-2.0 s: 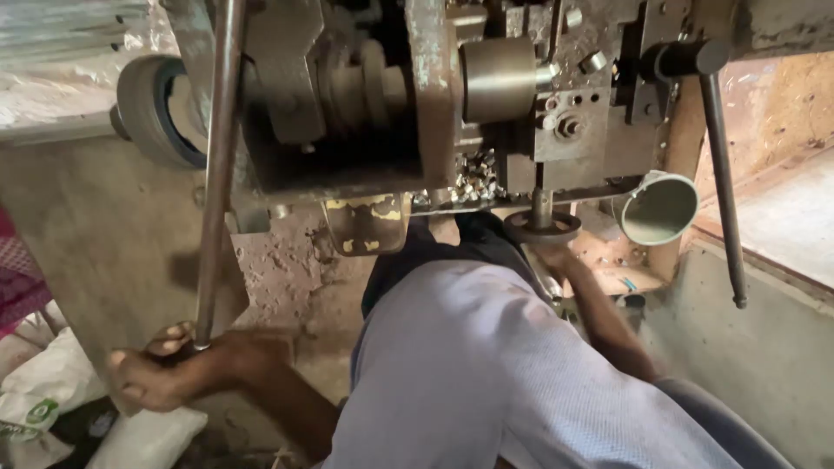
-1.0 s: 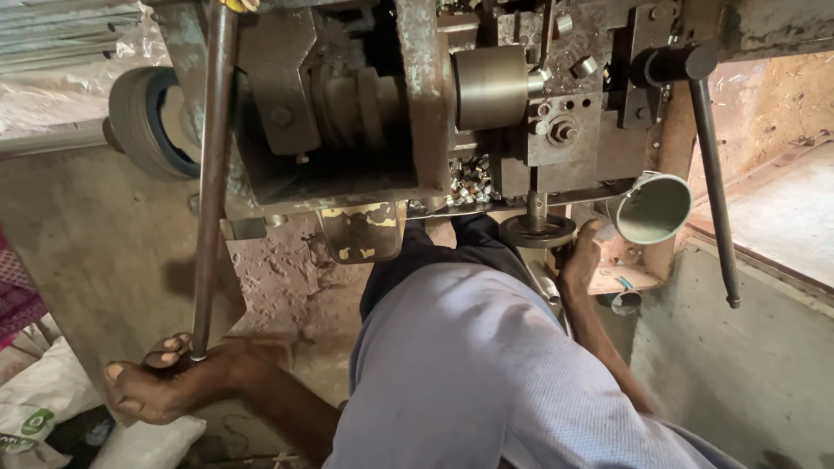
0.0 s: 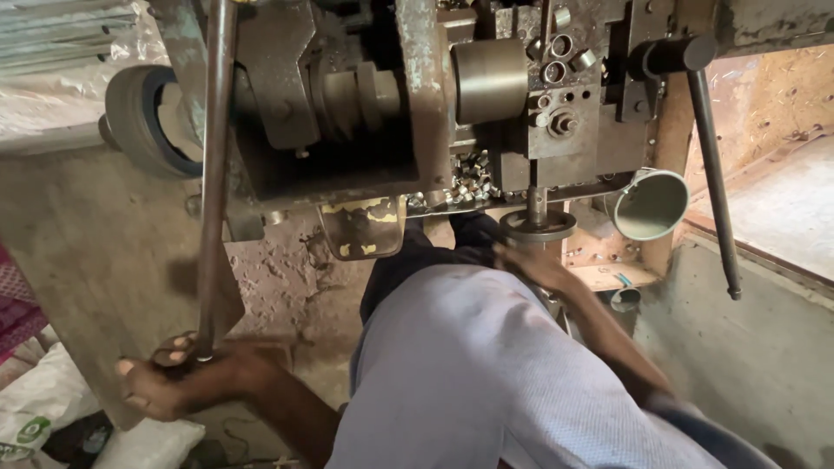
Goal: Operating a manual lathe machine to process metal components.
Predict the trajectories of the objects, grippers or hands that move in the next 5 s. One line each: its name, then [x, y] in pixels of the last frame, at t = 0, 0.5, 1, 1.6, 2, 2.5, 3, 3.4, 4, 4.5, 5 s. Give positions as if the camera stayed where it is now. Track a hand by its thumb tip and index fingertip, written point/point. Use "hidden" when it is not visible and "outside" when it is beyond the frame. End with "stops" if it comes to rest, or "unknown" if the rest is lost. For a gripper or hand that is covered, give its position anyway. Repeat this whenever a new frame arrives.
long shiny steel lever: [214, 173] [219, 180] [216, 179] [216, 178] [220, 170] [235, 172] [230, 177] [241, 185] [240, 188] [240, 183] [255, 183]
round metal handwheel: [538, 224] [539, 225] [539, 229] [538, 228] [542, 228] [544, 220] [551, 219] [556, 224] [556, 222] [557, 220] [558, 211]
left hand: [156, 356]/[147, 361] [114, 368]/[133, 355] [117, 374]/[128, 356] [116, 374]/[142, 360] [122, 362]/[147, 351] [205, 336]/[168, 360] [143, 387]/[153, 356] [150, 379]/[161, 355] [152, 376]/[166, 354] [186, 350]/[141, 356] [217, 342]/[193, 341]
right hand: [510, 246]/[509, 262] [535, 249]/[530, 256] [571, 231]/[546, 248] [602, 221]/[566, 244] [519, 232]/[517, 237] [529, 233]/[521, 225] [546, 230]/[546, 217] [609, 217]/[569, 219] [618, 212]/[574, 220] [572, 232]/[563, 226] [546, 224]/[543, 219]

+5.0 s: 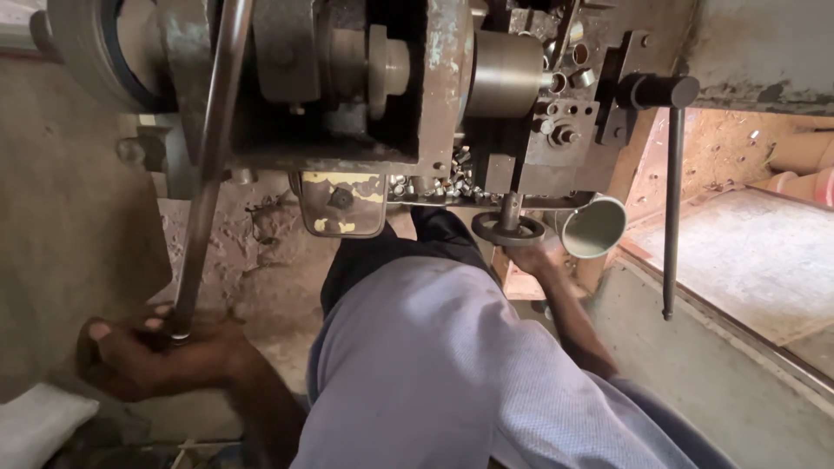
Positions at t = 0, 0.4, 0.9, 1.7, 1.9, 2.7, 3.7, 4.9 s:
long shiny steel lever: [215, 143] [236, 183] [346, 213] [419, 167] [404, 169] [261, 146] [271, 148] [293, 209]
round metal handwheel: [508, 228] [521, 224] [553, 213] [579, 210] [572, 212] [523, 216] [537, 257] [537, 257]
left hand: [142, 320]/[109, 316] [179, 333]/[128, 336] [303, 326]/[277, 324] [401, 336]/[363, 294] [377, 328]/[348, 283] [272, 280]/[256, 270] [299, 292]/[273, 272] [316, 308]/[299, 298]
right hand: [496, 238]/[493, 234] [488, 221]/[491, 229] [530, 199]/[534, 203] [541, 202]/[539, 202] [537, 207]/[535, 205] [502, 226]/[502, 222] [622, 78]/[652, 16] [584, 46]/[567, 11]

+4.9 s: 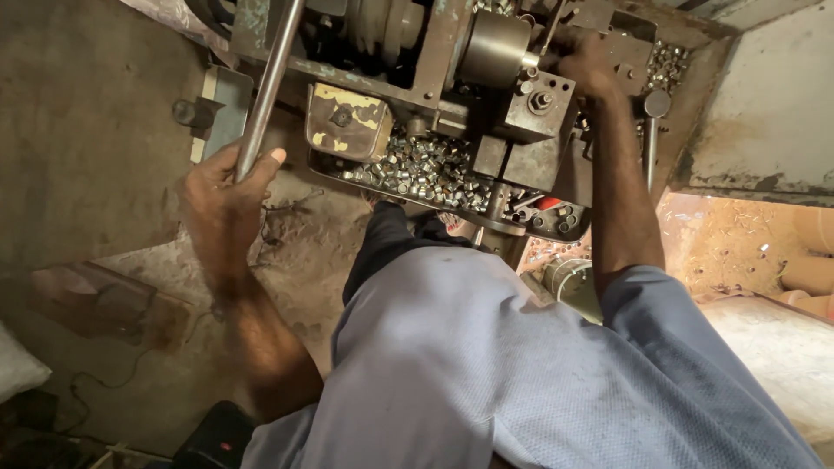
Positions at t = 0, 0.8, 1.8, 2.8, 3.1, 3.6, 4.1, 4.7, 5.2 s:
long shiny steel lever: [280, 52] [292, 61] [270, 63] [269, 83] [259, 109] [259, 118] [271, 115] [265, 138] [262, 131]
short steel rod: hidden hidden hidden [512, 275] [438, 280] [428, 185] [424, 170] [454, 174] [457, 168]
left hand: [274, 154]/[263, 148] [290, 156]/[278, 169] [263, 190]/[254, 188] [264, 158]/[249, 157] [258, 161]/[244, 148] [267, 171]/[247, 154] [274, 171]/[255, 173] stops
right hand: [553, 68]/[541, 39] [597, 78]/[598, 68] [518, 235]/[521, 243] [501, 277]/[497, 279] [428, 300]/[431, 301] [426, 203]/[433, 195] [432, 173]/[430, 159] [444, 171]/[453, 193] [449, 171]/[455, 170]

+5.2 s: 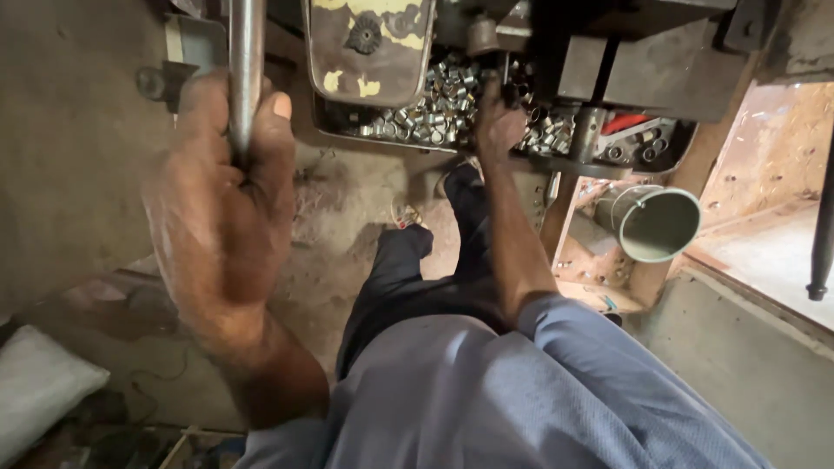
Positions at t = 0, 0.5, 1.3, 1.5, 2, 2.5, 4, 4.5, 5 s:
long shiny steel lever: [246, 39] [254, 21] outside outside [274, 6] outside [295, 24] outside outside
short steel rod: [504, 81] [484, 87] [516, 76] [465, 79] [530, 84] [486, 89] [511, 171] [646, 208] hidden
left hand: [279, 102]/[258, 116] [291, 113]/[268, 128] [291, 81]/[267, 95] [292, 88]/[272, 100] [297, 98]/[280, 106] [298, 92]/[285, 122] [322, 97]/[298, 73] [315, 116]/[275, 103] [286, 119]/[252, 102]
right hand: [495, 85]/[501, 84] [493, 89]/[496, 68] [498, 84]/[515, 73] [474, 72]/[474, 81] [500, 98]/[519, 93] [471, 90]/[479, 109] [494, 213]/[499, 229] [615, 225]/[601, 234] [641, 138]/[647, 149]

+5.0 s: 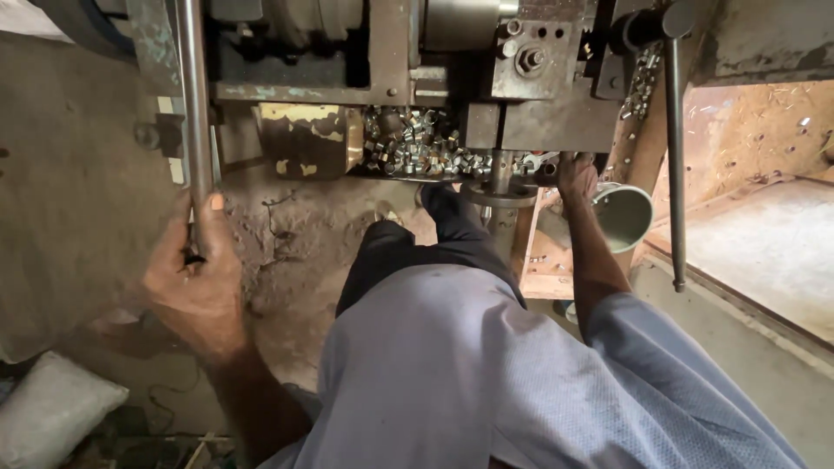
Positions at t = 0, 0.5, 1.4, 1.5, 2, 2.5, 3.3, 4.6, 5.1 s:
long shiny steel lever: [195, 91] [204, 109] [213, 203] [210, 203] [214, 200] [212, 182] [210, 114] [183, 20] [173, 10]
dark lever with round hub: [675, 156] [690, 142] [698, 149] [701, 150] [697, 159] [695, 149] [674, 155] stops
left hand: [210, 198]/[186, 187] [218, 196]/[202, 187] [220, 215]/[209, 199] [222, 210]/[208, 198] [224, 217]/[209, 202] [223, 221]/[206, 203] [135, 239]/[158, 210] [129, 184]/[163, 187] [119, 183]/[140, 179]
right hand: [571, 141]/[582, 149] [645, 173]/[680, 166] [681, 155]/[688, 163] [681, 157]/[688, 167] [680, 163]/[687, 177] [675, 163]/[691, 177] [548, 203]/[554, 187] [416, 62]/[418, 58] [404, 142]/[418, 142]

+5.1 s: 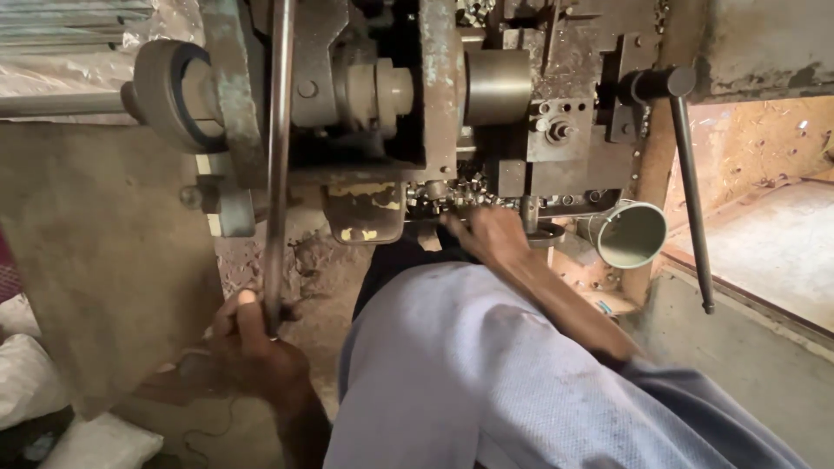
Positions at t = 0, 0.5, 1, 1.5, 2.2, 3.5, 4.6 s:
long shiny steel lever: [279, 150] [274, 169] [258, 170] [246, 146] [234, 157] [224, 164] [222, 158]
left hand: [246, 296]/[257, 288] [191, 355]/[206, 318] [161, 367]/[189, 349] [132, 350]/[152, 322] [96, 341]/[125, 325] [89, 341]/[130, 330] [94, 346]/[108, 327]
right hand: [452, 215]/[463, 211] [566, 280]/[561, 290] [552, 281]/[550, 288] [496, 244]/[496, 243] [482, 252]/[479, 264] [585, 240]/[545, 255] [495, 248]/[498, 250]

